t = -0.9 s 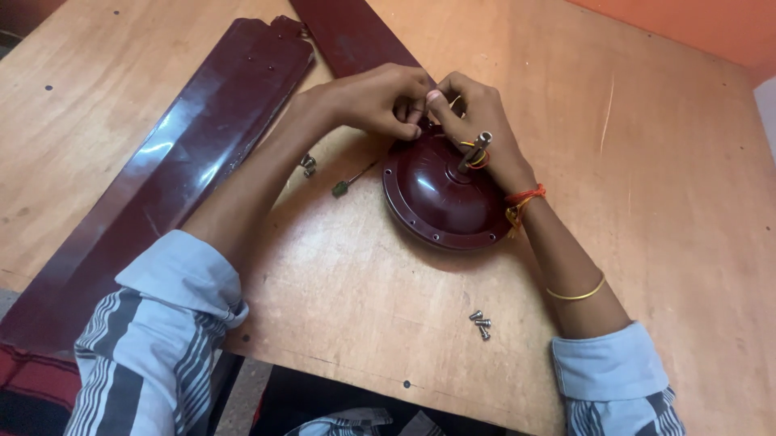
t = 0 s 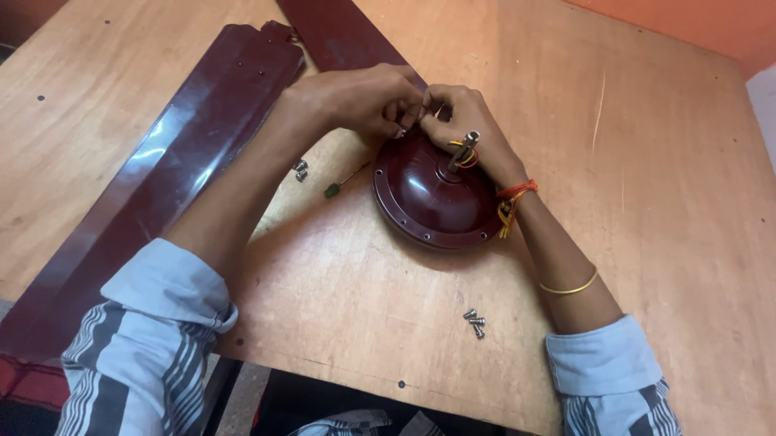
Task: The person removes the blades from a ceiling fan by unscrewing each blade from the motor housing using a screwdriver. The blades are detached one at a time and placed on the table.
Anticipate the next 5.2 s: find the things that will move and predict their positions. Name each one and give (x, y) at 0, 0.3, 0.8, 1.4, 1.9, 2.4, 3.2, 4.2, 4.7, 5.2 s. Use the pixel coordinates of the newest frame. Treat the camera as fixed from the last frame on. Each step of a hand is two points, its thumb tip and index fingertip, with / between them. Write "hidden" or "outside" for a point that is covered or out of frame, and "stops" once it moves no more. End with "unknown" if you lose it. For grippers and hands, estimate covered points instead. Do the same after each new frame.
small silver screw: (404, 128) (404, 129) (404, 131) hidden hidden (301, 165) hidden (288, 162) stops
left hand: (396, 134)/(405, 125) (417, 128)/(399, 129) (402, 131)/(399, 124) (403, 126)/(408, 122) (394, 128)/(395, 122) (299, 166)/(298, 155) (388, 117)/(383, 111) (343, 103)/(364, 102) (312, 63)/(326, 77) (315, 66)/(328, 78)

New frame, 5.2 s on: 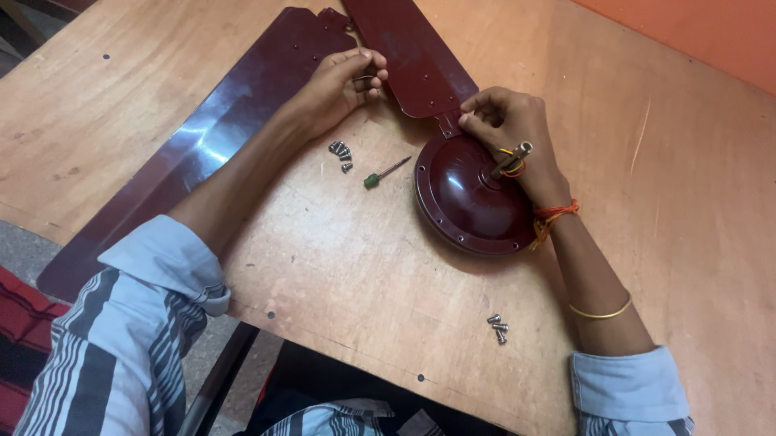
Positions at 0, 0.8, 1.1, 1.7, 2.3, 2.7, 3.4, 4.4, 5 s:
right hand: (464, 117)/(467, 109) (479, 100)/(476, 89) (467, 112)/(472, 92) (482, 106)/(476, 80) (473, 113)/(468, 97) (496, 104)/(479, 79) (483, 90)/(472, 75) (489, 81)/(484, 53) (463, 120)/(490, 128)

